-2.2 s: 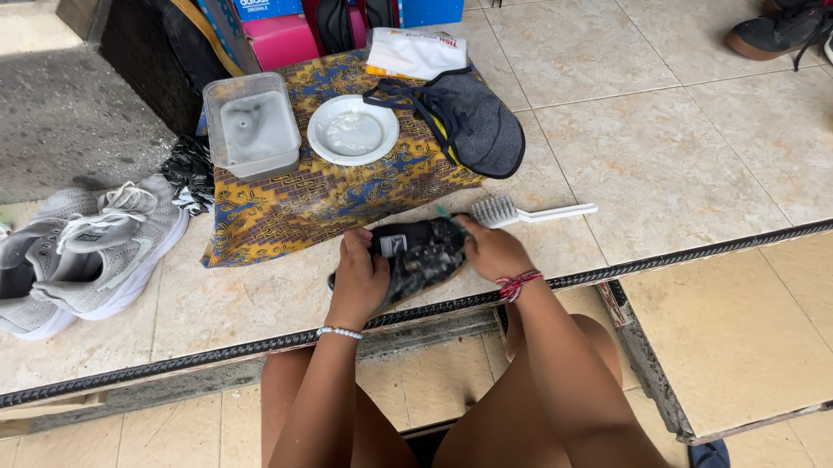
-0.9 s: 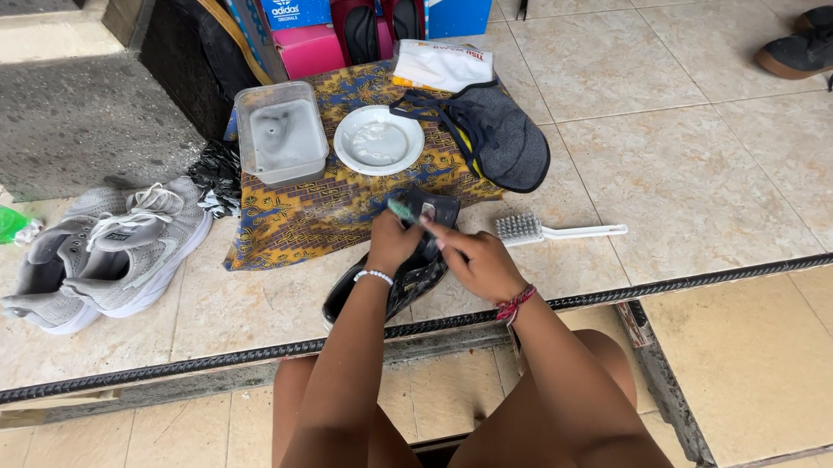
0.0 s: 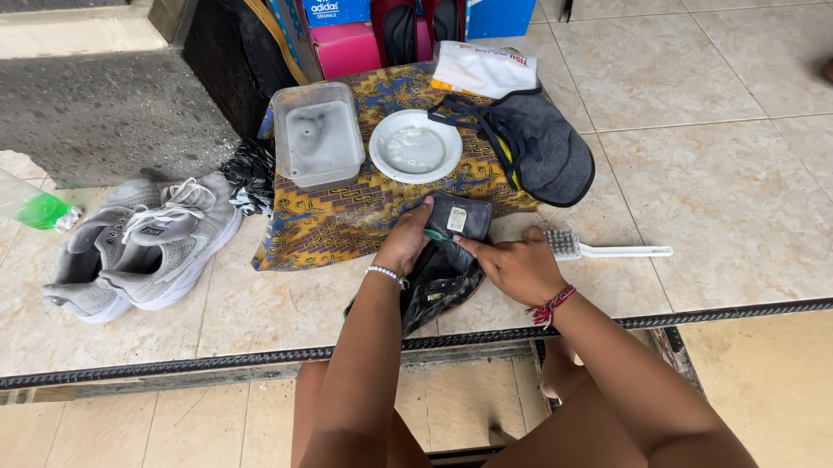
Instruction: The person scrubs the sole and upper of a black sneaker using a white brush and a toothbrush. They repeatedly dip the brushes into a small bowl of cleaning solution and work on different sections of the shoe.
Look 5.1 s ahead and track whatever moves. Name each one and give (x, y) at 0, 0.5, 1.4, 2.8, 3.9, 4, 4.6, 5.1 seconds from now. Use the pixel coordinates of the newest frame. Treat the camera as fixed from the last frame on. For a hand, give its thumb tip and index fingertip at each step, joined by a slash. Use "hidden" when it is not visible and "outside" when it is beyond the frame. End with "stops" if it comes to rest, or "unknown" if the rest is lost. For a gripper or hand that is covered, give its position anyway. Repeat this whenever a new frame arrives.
green toothbrush: (449, 239) (456, 244) (463, 231) (457, 253) (437, 256) (456, 241) (437, 246) (443, 237)
left hand: (439, 189)/(444, 203) (437, 191)/(453, 207) (427, 195)/(435, 202) (378, 200)/(394, 228) (419, 211)/(405, 196) (425, 220)/(407, 199) (406, 220)/(406, 202) (398, 215)/(417, 188)
right hand: (487, 250)/(458, 242) (478, 269)/(459, 264) (476, 266)/(459, 234) (482, 269)/(459, 252) (455, 290)/(426, 266) (472, 275)/(454, 237) (459, 288)/(441, 277) (460, 266)/(444, 246)

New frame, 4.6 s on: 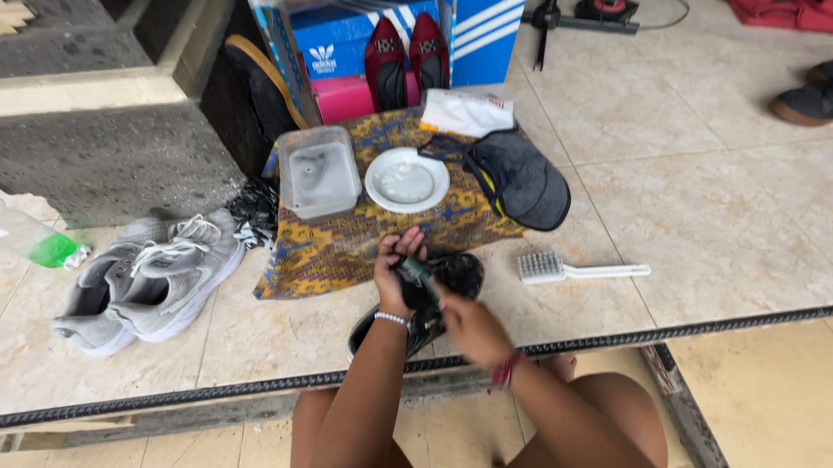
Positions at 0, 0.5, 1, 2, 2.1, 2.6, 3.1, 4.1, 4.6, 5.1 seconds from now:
green toothbrush: (424, 279) (430, 271) (414, 283) (448, 286) (464, 282) (453, 284) (449, 283) (417, 291) (421, 284) (432, 276)
left hand: (397, 258)/(397, 241) (389, 253)/(407, 228) (386, 252)/(404, 226) (367, 258)/(375, 267) (369, 259)/(376, 268) (378, 250)/(374, 239) (366, 301)/(382, 297) (395, 275)/(399, 281) (395, 271)/(407, 275) (400, 266)/(414, 270)
right hand: (446, 317)/(430, 309) (447, 297)/(432, 279) (433, 314)/(418, 295) (465, 305)/(452, 289) (480, 304)/(464, 291) (471, 297)/(456, 284) (462, 296)/(451, 284) (437, 320)/(417, 314) (443, 304)/(427, 297) (452, 298)/(432, 288)

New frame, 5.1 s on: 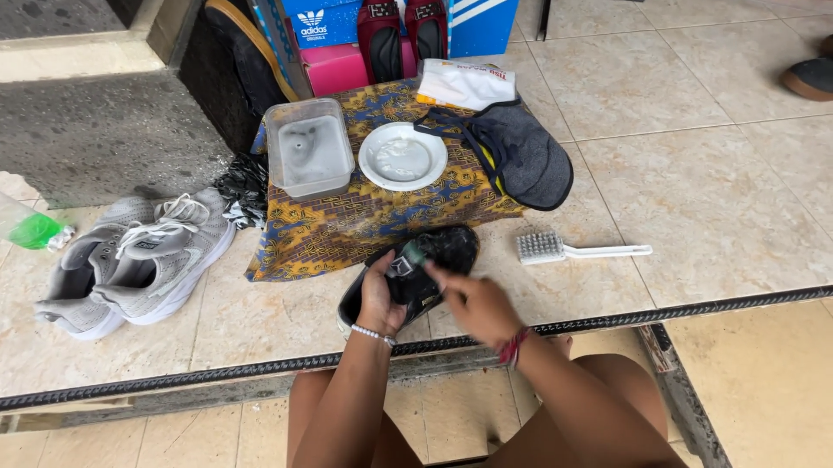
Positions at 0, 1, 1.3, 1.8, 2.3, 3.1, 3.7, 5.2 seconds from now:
green toothbrush: (426, 264) (448, 262) (444, 256) (427, 244) (427, 171) (411, 189) (418, 198) (448, 262)
left hand: (393, 252)/(408, 256) (391, 247)/(405, 250) (389, 247)/(405, 249) (393, 244)/(405, 245) (401, 253)/(413, 253) (397, 226)/(393, 250) (410, 231)/(416, 253) (406, 242)/(422, 245)
right hand: (447, 287)/(425, 277) (464, 280)/(442, 255) (459, 276)/(446, 249) (455, 258)/(441, 244) (454, 192)/(441, 174) (430, 210)/(415, 190) (437, 214)/(425, 193) (461, 269)/(451, 258)

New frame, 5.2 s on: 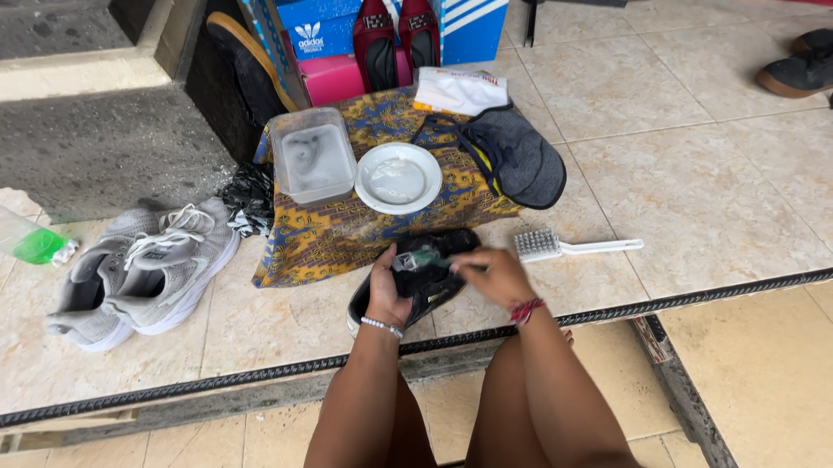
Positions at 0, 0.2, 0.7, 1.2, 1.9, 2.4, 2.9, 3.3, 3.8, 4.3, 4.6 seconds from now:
green toothbrush: (441, 261) (449, 255) (448, 234) (422, 271) (425, 274) (446, 257) (436, 255) (430, 284) (459, 262) (472, 241) (445, 273)
left hand: (400, 244)/(416, 246) (398, 243)/(416, 246) (396, 237)/(411, 244) (401, 240)/(417, 246) (394, 244)/(414, 250) (398, 245)/(419, 252) (406, 249)/(419, 256) (399, 248)/(415, 254) (413, 249)/(405, 262) (425, 264)/(410, 250) (419, 258)/(413, 252)
right hand: (454, 268)/(444, 258) (466, 260)/(459, 254) (446, 220)/(460, 227) (423, 248)/(440, 264) (428, 252)/(438, 263) (451, 237)/(461, 249) (443, 231)/(453, 248) (433, 256)/(450, 272) (455, 245)/(473, 251) (471, 226)/(488, 236) (440, 253)/(460, 257)

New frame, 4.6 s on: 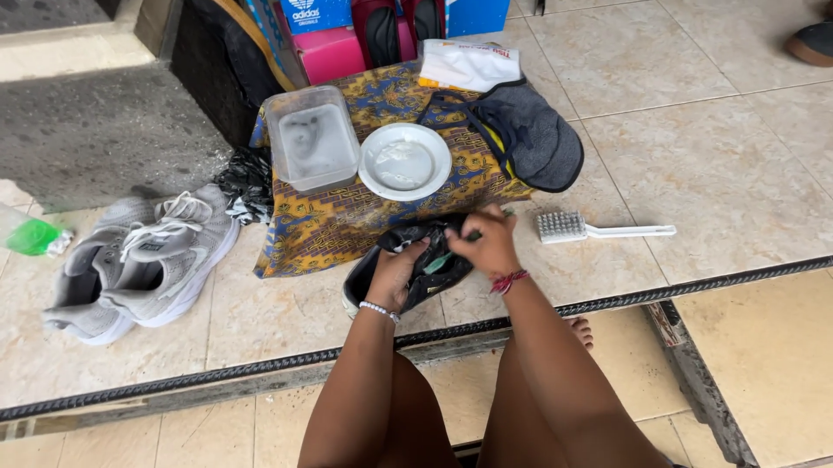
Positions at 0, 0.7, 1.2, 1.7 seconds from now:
green toothbrush: (453, 254) (483, 223) (460, 233) (478, 226)
left hand: (426, 239)/(420, 232) (415, 237)/(410, 249) (409, 238)/(420, 236) (409, 234)/(424, 237)
right hand: (448, 234)/(469, 237) (482, 209)/(499, 219) (460, 211)/(475, 223) (454, 211)/(471, 229)

